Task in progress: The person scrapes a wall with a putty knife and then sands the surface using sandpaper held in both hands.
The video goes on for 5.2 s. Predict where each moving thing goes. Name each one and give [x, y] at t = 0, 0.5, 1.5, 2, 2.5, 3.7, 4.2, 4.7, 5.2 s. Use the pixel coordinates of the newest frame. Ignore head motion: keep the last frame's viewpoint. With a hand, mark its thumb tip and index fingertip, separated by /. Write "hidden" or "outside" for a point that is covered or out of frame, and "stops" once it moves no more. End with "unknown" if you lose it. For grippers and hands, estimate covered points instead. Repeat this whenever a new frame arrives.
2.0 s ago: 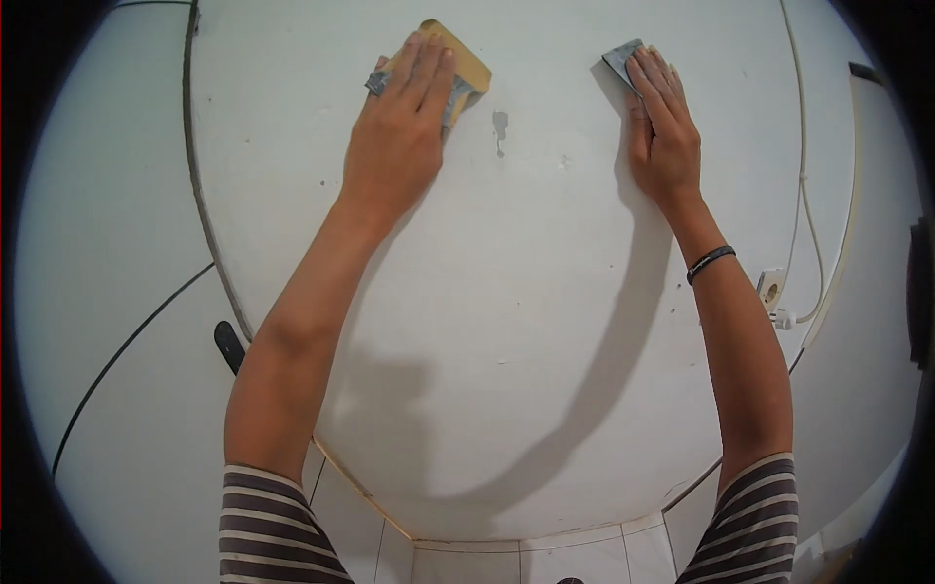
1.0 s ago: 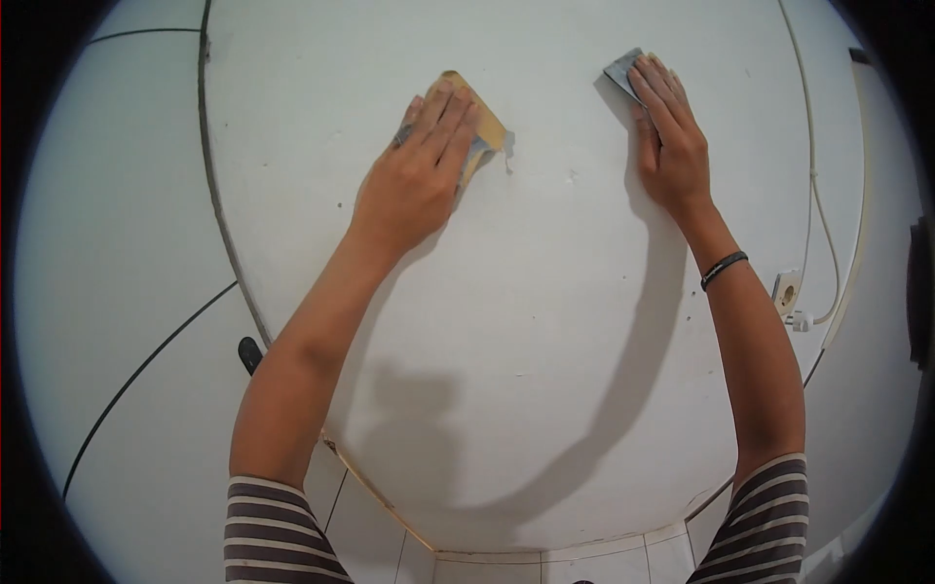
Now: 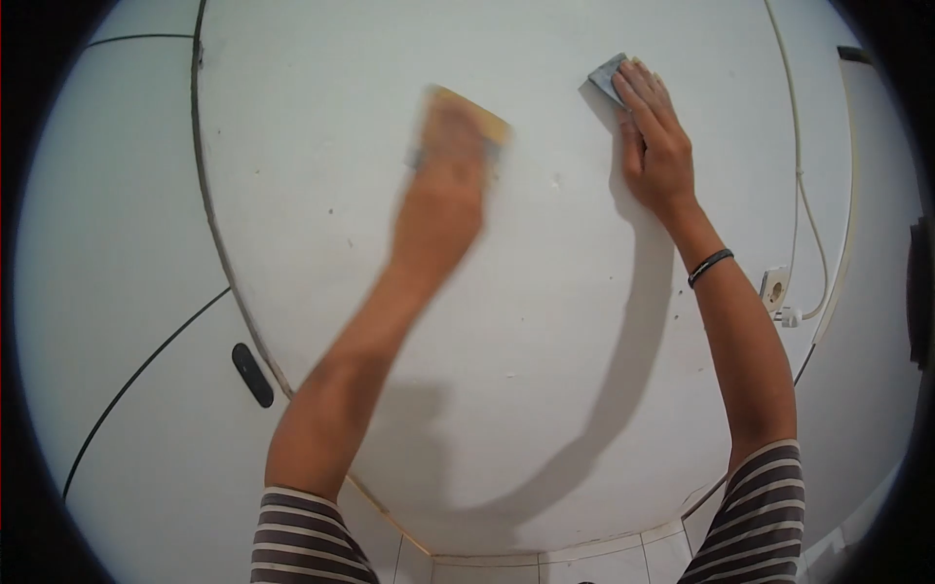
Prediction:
yellow and gray sandpaper: [462, 137] [489, 172] [561, 253] [546, 221] [410, 117] [442, 116] [414, 102] [510, 166] [554, 265]
left hand: [458, 178]/[469, 116] [487, 214]/[497, 158] [553, 284]/[575, 241] [540, 255]/[557, 211] [424, 142]/[422, 95] [444, 159]/[452, 110] [423, 142]/[432, 91] [500, 211]/[523, 166] [533, 288]/[568, 255]

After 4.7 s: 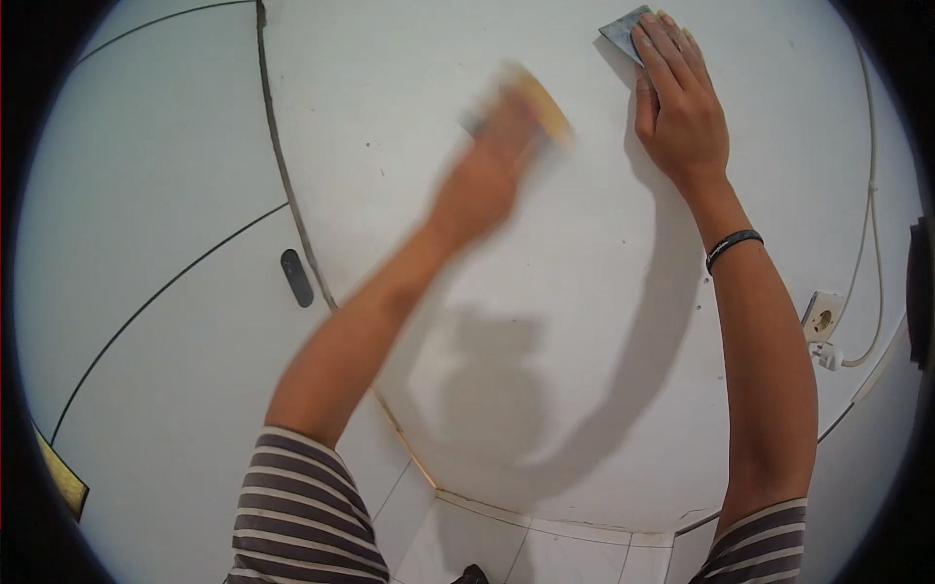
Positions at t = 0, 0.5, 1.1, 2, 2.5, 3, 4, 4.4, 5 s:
yellow and gray sandpaper: [523, 114] [563, 216] [442, 48] [482, 86] [548, 149] [565, 203] [521, 164] [376, 185] [389, 215]
folded gray sandpaper: [630, 36] [629, 34] [630, 35] [631, 35] [631, 35] [630, 34] [632, 36] [632, 38] [343, 4]
left hand: [513, 157]/[535, 114] [539, 236]/[578, 209] [445, 84]/[450, 40] [471, 134]/[489, 86] [532, 185]/[553, 141] [535, 220]/[568, 184] [501, 185]/[522, 147] [375, 218]/[369, 174] [389, 242]/[381, 205]

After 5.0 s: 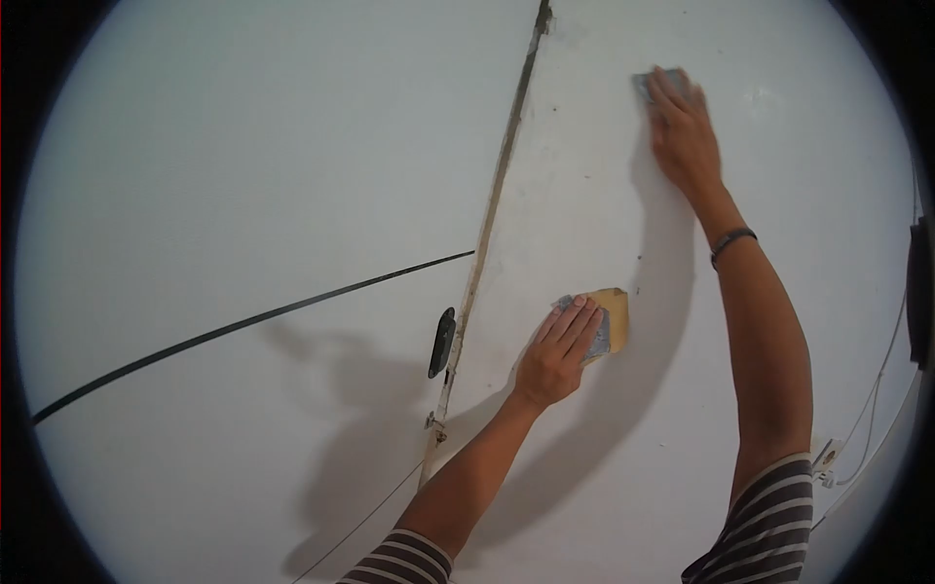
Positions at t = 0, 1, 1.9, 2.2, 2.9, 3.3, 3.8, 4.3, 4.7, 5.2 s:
yellow and gray sandpaper: [596, 321] [594, 325] [596, 326] [594, 325] [596, 324] [595, 325] [595, 326] [596, 325] [554, 391] [474, 563]
folded gray sandpaper: [660, 88] [514, 212] [558, 86] [562, 57] [546, 81] [549, 97] [511, 216] [542, 191] [506, 238] [490, 323]
left hand: [578, 345]/[596, 309] [580, 352]/[597, 314] [582, 352]/[597, 316] [580, 350]/[596, 313] [583, 350]/[597, 313] [582, 350]/[597, 314] [581, 352]/[596, 317] [574, 348]/[597, 316] [535, 409]/[555, 382] [458, 578]/[470, 557]
right hand: [660, 109]/[651, 74] [540, 213]/[515, 205] [587, 100]/[569, 82] [583, 82]/[561, 61] [559, 95]/[535, 75] [569, 112]/[545, 87] [548, 219]/[503, 203] [576, 199]/[534, 181] [535, 248]/[504, 224] [500, 350]/[496, 315]

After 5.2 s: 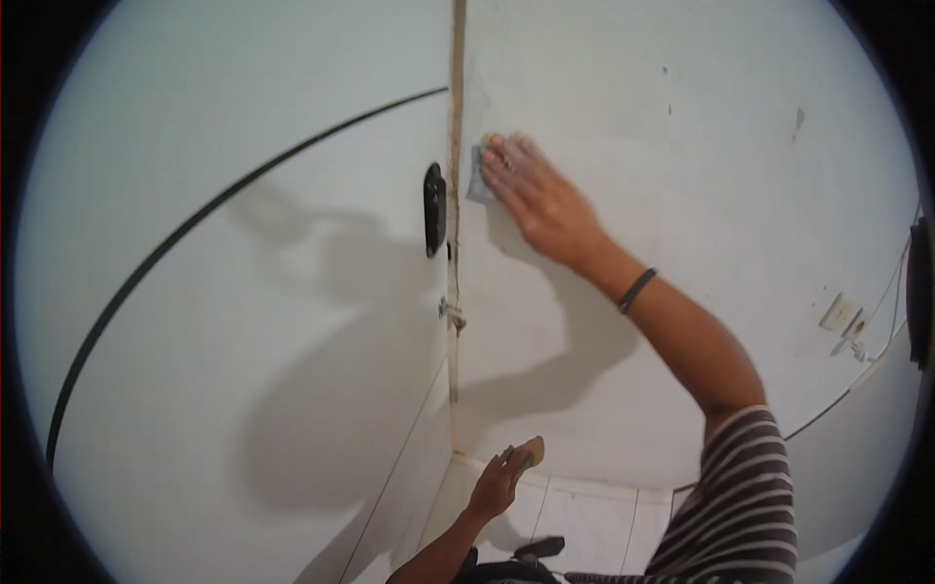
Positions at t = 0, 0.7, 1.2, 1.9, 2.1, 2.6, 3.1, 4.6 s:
yellow and gray sandpaper: [527, 454] [572, 450] [658, 493] [765, 501] [767, 519] [776, 525] [810, 485] [750, 537]
folded gray sandpaper: [486, 174] [677, 555] [700, 576] outside outside outside [793, 569] [776, 517]
left hand: [515, 474]/[522, 449] [558, 473]/[567, 448] [638, 508]/[652, 492] [757, 507]/[763, 501] [760, 522]/[767, 517] [776, 526]/[777, 523] [810, 485]/[807, 482] [754, 536]/[748, 534]
right hand: [508, 204]/[492, 161] [677, 558]/[678, 546] [702, 580]/[701, 570] outside/[759, 582] outside outside [796, 569]/[794, 568] [777, 517]/[771, 513]

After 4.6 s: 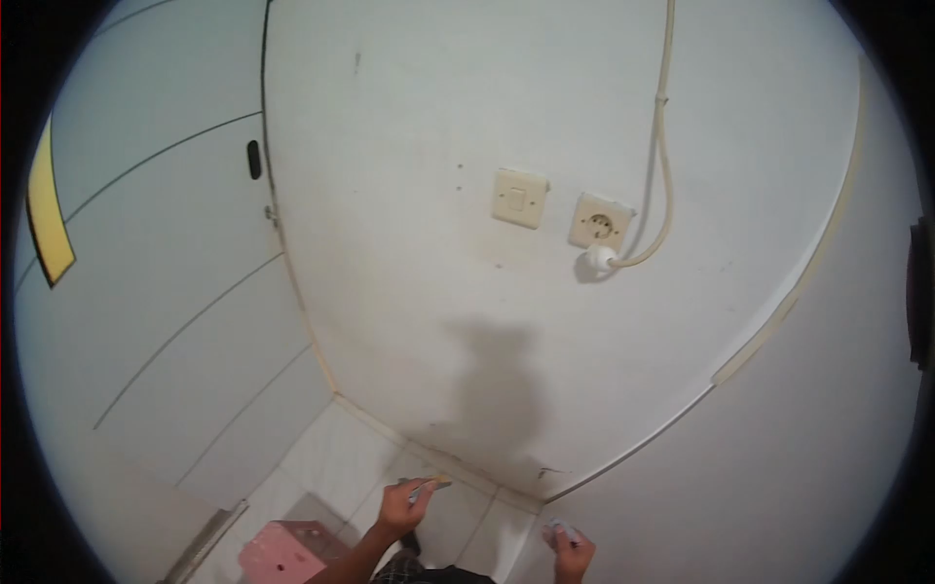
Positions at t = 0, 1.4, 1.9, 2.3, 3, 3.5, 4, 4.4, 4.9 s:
yellow and gray sandpaper: [430, 485] [276, 413] [252, 402] [264, 367] [315, 307] [310, 280] [305, 264] [297, 292] [282, 303]
folded gray sandpaper: [561, 533] [402, 452] [367, 425] [390, 366] [438, 323] [415, 338] [358, 407] [331, 431] [337, 398]
left hand: [433, 486]/[433, 482] [267, 411]/[281, 413] [243, 400]/[256, 403] [255, 362]/[269, 366] [306, 301]/[318, 308] [298, 275]/[309, 283] [295, 261]/[309, 270] [289, 288]/[303, 296] [273, 299]/[288, 304]
right hand: [558, 531]/[556, 523] [396, 449]/[397, 448] [359, 423]/[362, 424] [381, 363]/[383, 365] [437, 327]/[444, 324] [408, 335]/[421, 333] [351, 405]/[367, 406] [322, 424]/[343, 432] [330, 393]/[345, 396]

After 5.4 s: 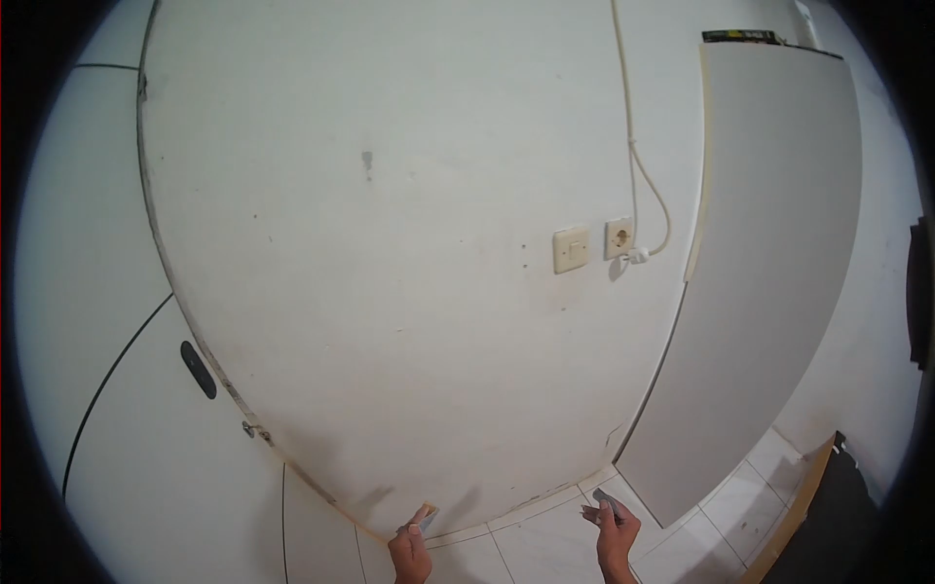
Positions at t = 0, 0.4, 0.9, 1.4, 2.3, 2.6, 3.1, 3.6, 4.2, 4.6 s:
yellow and gray sandpaper: [422, 518] [451, 525] [466, 528] [455, 531] [438, 538] [430, 544] [427, 544] [428, 545] [421, 544] [403, 548]
folded gray sandpaper: [605, 501] [637, 516] [646, 517] [638, 518] [612, 512] [599, 511] [596, 514] [597, 516] [602, 515] [589, 511]
left hand: [411, 532]/[420, 519] [439, 537]/[450, 527] [454, 541]/[468, 529] [444, 545]/[456, 533] [429, 551]/[437, 538] [421, 555]/[430, 539] [414, 557]/[423, 544] [413, 557]/[417, 553] [414, 551]/[423, 538] [397, 560]/[405, 545]
right hand: [603, 502]/[598, 496] [638, 517]/[631, 511] [649, 518]/[639, 510] [638, 519]/[630, 512] [614, 515]/[604, 508] [601, 514]/[591, 507] [599, 517]/[590, 510] [600, 519]/[589, 511] [603, 516]/[596, 511] [592, 511]/[585, 510]

